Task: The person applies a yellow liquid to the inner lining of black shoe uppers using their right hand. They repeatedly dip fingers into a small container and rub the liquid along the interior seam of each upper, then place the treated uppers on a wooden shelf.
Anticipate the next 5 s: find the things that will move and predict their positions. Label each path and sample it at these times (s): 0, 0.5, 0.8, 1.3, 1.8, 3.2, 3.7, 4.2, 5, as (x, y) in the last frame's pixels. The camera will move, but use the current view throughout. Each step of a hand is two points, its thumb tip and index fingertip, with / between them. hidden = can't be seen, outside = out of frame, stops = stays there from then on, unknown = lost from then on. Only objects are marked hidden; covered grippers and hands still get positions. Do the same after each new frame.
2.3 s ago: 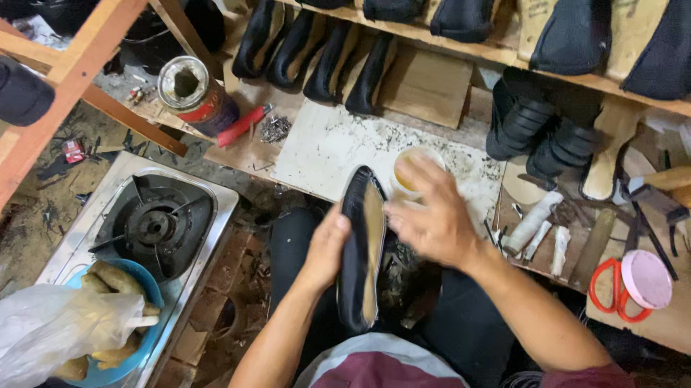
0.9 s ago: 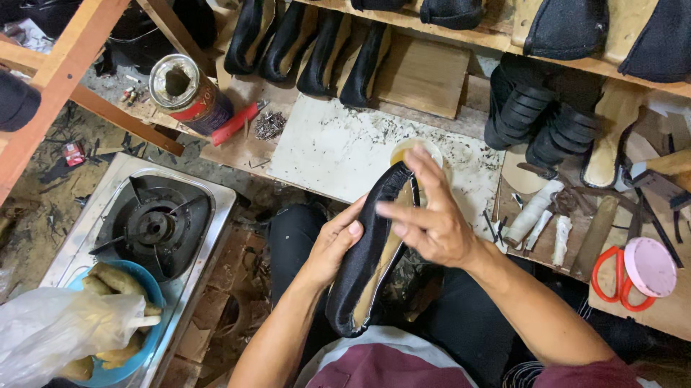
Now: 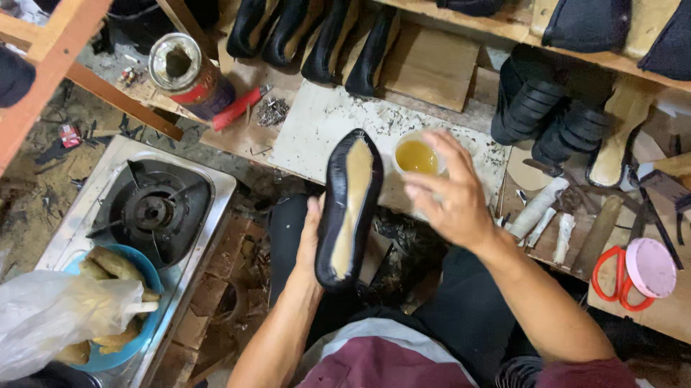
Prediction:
black shoe upper on a wooden last: (349, 210) (349, 209) (371, 199) (383, 200) (384, 202) (363, 183) (373, 194) (369, 201) (378, 203)
left hand: (322, 205)/(350, 193) (328, 217)/(334, 182) (349, 209)/(350, 174) (363, 213)/(362, 174) (365, 214)/(365, 176) (342, 192)/(346, 160) (353, 197)/(362, 169) (349, 195)/(366, 170) (358, 199)/(368, 175)
right hand: (409, 197)/(406, 183) (415, 170)/(425, 178) (389, 262)/(375, 235) (393, 256)/(380, 239) (405, 242)/(391, 220) (383, 258)/(370, 236) (377, 260)/(360, 248) (375, 274)/(359, 258) (376, 272)/(358, 258)

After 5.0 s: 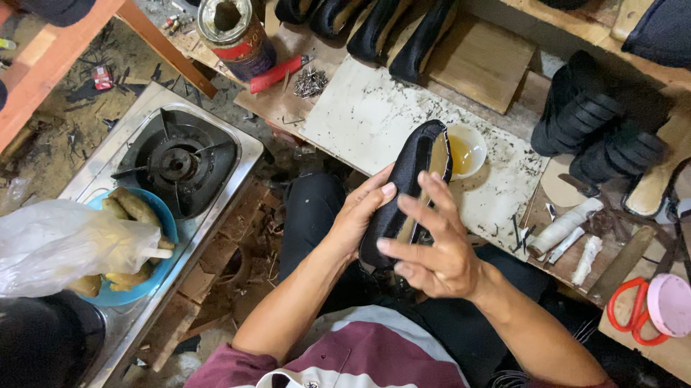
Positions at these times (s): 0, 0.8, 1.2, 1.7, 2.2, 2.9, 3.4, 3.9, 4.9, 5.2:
black shoe upper on a wooden last: (408, 196) (355, 172) (351, 220) (377, 216) (405, 222) (410, 219) (410, 219) (409, 219) (385, 224) (397, 223)
left hand: (390, 188)/(402, 166) (316, 163)/(358, 150) (316, 194)/(374, 196) (357, 203)/(385, 169) (386, 211)/(408, 175) (389, 214)/(410, 175) (391, 207)/(411, 174) (392, 216)/(408, 178) (360, 206)/(383, 174) (371, 210)/(391, 172)
right hand: (402, 264)/(385, 247) (399, 260)/(439, 204) (435, 181)/(445, 149) (456, 173)/(453, 184) (467, 190)/(459, 158) (472, 184)/(468, 164) (455, 184)/(453, 168) (461, 181)/(462, 164) (456, 183)/(466, 176) (464, 174)/(474, 188)

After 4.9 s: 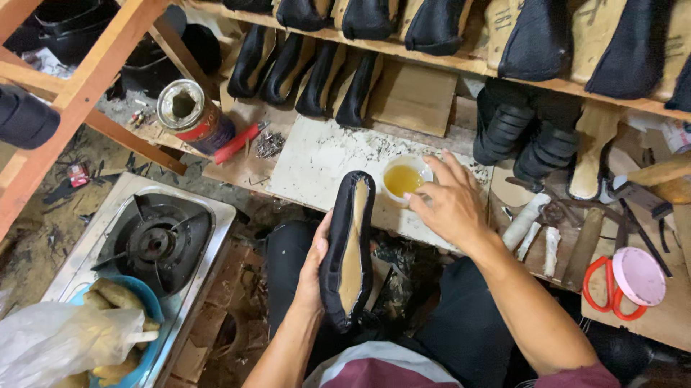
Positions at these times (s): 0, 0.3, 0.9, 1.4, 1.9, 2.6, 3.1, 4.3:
black shoe upper on a wooden last: (349, 251) (358, 248) (382, 247) (376, 243) (357, 241) (374, 230) (377, 237) (352, 236)
left hand: (320, 240)/(341, 207) (329, 242)/(347, 204) (354, 251)/(367, 206) (351, 243)/(360, 204) (330, 242)/(340, 201) (347, 238)/(357, 194) (349, 252)/(362, 204) (322, 242)/(335, 198)
right hand: (409, 201)/(417, 194) (411, 192)/(425, 203) (399, 230)/(388, 203) (386, 252)/(376, 237) (393, 202)/(405, 183) (380, 252)/(370, 228) (395, 232)/(383, 218) (398, 199)/(416, 200)

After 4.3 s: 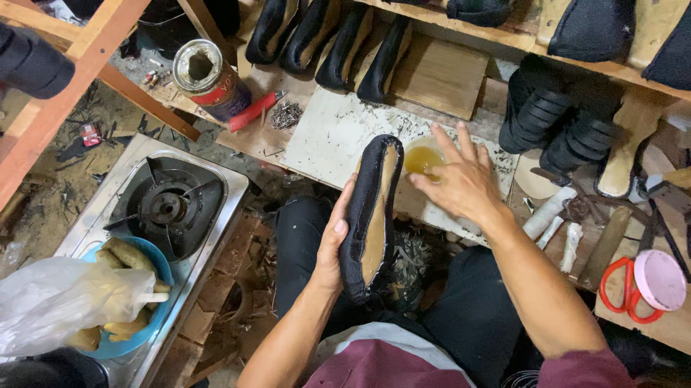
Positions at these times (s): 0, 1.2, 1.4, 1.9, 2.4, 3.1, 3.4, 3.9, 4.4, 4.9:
left hand: (342, 221)/(355, 177) (346, 205)/(362, 174) (339, 208)/(356, 175) (343, 199)/(360, 170) (353, 198)/(370, 169) (349, 200)/(364, 173) (345, 198)/(363, 172) (340, 195)/(367, 177) (334, 193)/(363, 175) (350, 210)/(358, 178)
right hand: (419, 183)/(436, 185) (393, 240)/(385, 225) (416, 190)/(422, 179) (417, 197)/(420, 194) (377, 253)/(363, 227) (375, 274)/(361, 255) (370, 280)/(356, 262) (364, 286)/(352, 270) (365, 291)/(353, 280) (373, 287)/(361, 274)

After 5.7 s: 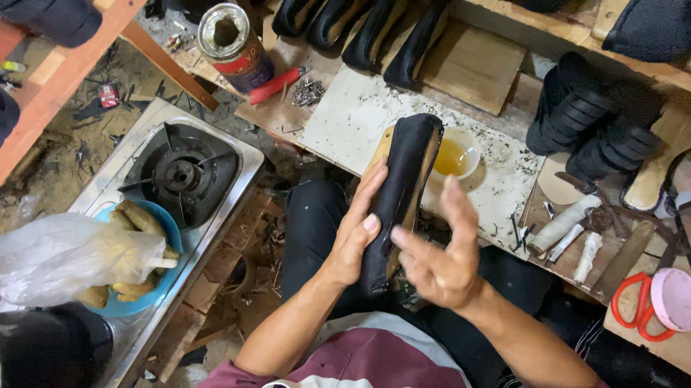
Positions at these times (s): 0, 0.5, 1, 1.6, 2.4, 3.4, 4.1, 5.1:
black shoe upper on a wooden last: (399, 203) (408, 212) (376, 212) (370, 216) (383, 198) (376, 205) (388, 197) outside
left hand: (375, 221)/(388, 170) (366, 244)/(392, 187) (334, 225)/(369, 175) (323, 220)/(366, 178) (349, 194)/(373, 163) (341, 181)/(376, 168) (322, 173)/(382, 187) (397, 127)/(398, 126)
right hand: (401, 256)/(391, 239) (412, 245)/(403, 226) (445, 181)/(447, 166) (455, 179)/(448, 185) (397, 244)/(387, 221) (420, 254)/(419, 216) (442, 272)/(466, 201) unknown

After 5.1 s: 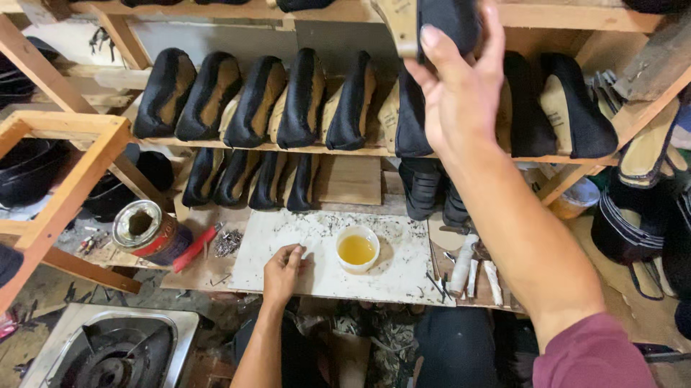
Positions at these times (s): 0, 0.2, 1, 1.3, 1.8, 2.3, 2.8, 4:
black shoe upper on a wooden last: (434, 26) (410, 1) outside outside outside outside outside hidden
black shoe upper on a wooden last: hidden outside outside outside outside outside outside (315, 352)
left hand: (303, 238)/(305, 236) (298, 238)/(301, 236) (293, 243)/(295, 237) (294, 242)/(297, 237) (299, 246)/(301, 241) (302, 240)/(304, 236) (297, 238)/(299, 233) (284, 328)/(308, 315)
right hand: (432, 38)/outside outside (354, 64)/(410, 29) (365, 191)/(368, 143) (569, 50)/outside outside (587, 6)/outside (347, 279)/(353, 251)

